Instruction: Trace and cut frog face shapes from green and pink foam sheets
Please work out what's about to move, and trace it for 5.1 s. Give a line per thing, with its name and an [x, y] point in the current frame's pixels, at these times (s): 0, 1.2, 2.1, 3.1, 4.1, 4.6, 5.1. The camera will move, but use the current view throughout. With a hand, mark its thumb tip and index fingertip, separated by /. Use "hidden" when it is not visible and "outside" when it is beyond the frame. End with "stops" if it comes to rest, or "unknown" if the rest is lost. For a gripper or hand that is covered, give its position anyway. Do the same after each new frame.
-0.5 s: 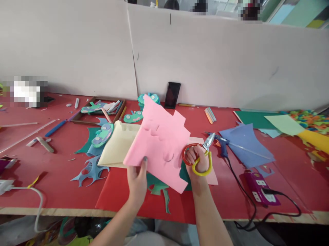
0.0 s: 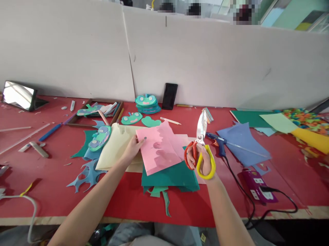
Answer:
red and yellow handled scissors: [200, 144] [204, 150] [198, 147] [197, 148] [184, 162] [180, 168] [179, 168]
right hand: [202, 147]/[190, 152] [203, 154]/[207, 154] [198, 152]/[198, 150] [198, 154]/[202, 152] [187, 161]/[177, 172] [182, 166]/[176, 182] [177, 166]/[177, 180]

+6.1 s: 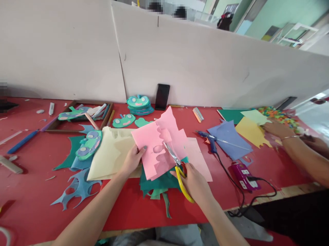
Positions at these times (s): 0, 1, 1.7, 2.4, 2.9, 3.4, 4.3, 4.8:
large pink foam sheet with cutouts: [160, 145] [160, 145] [161, 142] [160, 143] [163, 145] [164, 145] [165, 147] [166, 150]
left hand: [147, 146]/[147, 145] [148, 146]/[146, 149] [146, 146]/[147, 148] [146, 146]/[147, 148] [148, 149]/[149, 151] [149, 149]/[150, 151] [150, 151]/[151, 153] [151, 152]/[150, 157]
right hand: [174, 170]/[182, 170] [176, 167]/[182, 170] [179, 169]/[184, 168] [179, 169]/[184, 167] [177, 168]/[182, 168] [176, 168]/[182, 171] [174, 168]/[178, 172] [173, 166]/[175, 171]

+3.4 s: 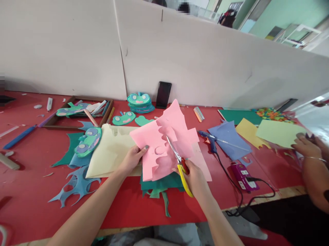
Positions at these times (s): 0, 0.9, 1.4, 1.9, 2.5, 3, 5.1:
red and yellow handled scissors: [180, 162] [178, 163] [177, 162] [181, 157] [186, 151] [189, 141] [176, 133]
large pink foam sheet with cutouts: [164, 143] [165, 146] [166, 149] [166, 149] [160, 147] [163, 151] [161, 151]
left hand: [149, 147]/[150, 150] [150, 150]/[151, 151] [151, 151]/[150, 155] [152, 151]/[149, 156] [152, 150]/[149, 148] [160, 160]/[157, 157] [149, 134]/[150, 134]
right hand: [176, 167]/[182, 170] [174, 167]/[178, 171] [173, 165]/[175, 170] unknown

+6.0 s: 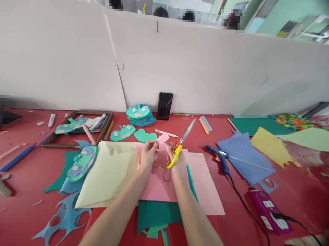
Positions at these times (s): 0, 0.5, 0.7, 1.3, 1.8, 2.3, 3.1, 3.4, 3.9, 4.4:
red and yellow handled scissors: [179, 145] [179, 146] [183, 146] [175, 146] [161, 157] [159, 159] [161, 159] stops
small pink foam piece: [163, 139] [167, 141] [169, 141] [161, 142] [146, 126] [140, 124] [151, 129] stops
left hand: [157, 142]/[157, 144] [162, 145]/[161, 146] [164, 145]/[164, 147] [158, 143]/[159, 145] [143, 129]/[145, 131] [139, 128]/[140, 129] [148, 133]/[150, 135] stops
right hand: [167, 145]/[169, 145] [166, 145]/[169, 147] [169, 145]/[171, 145] [166, 149]/[168, 147] [155, 158]/[152, 161] [151, 160]/[152, 164] [153, 158]/[155, 164] [153, 158]/[155, 164] [158, 160]/[156, 169] [155, 160]/[159, 166]

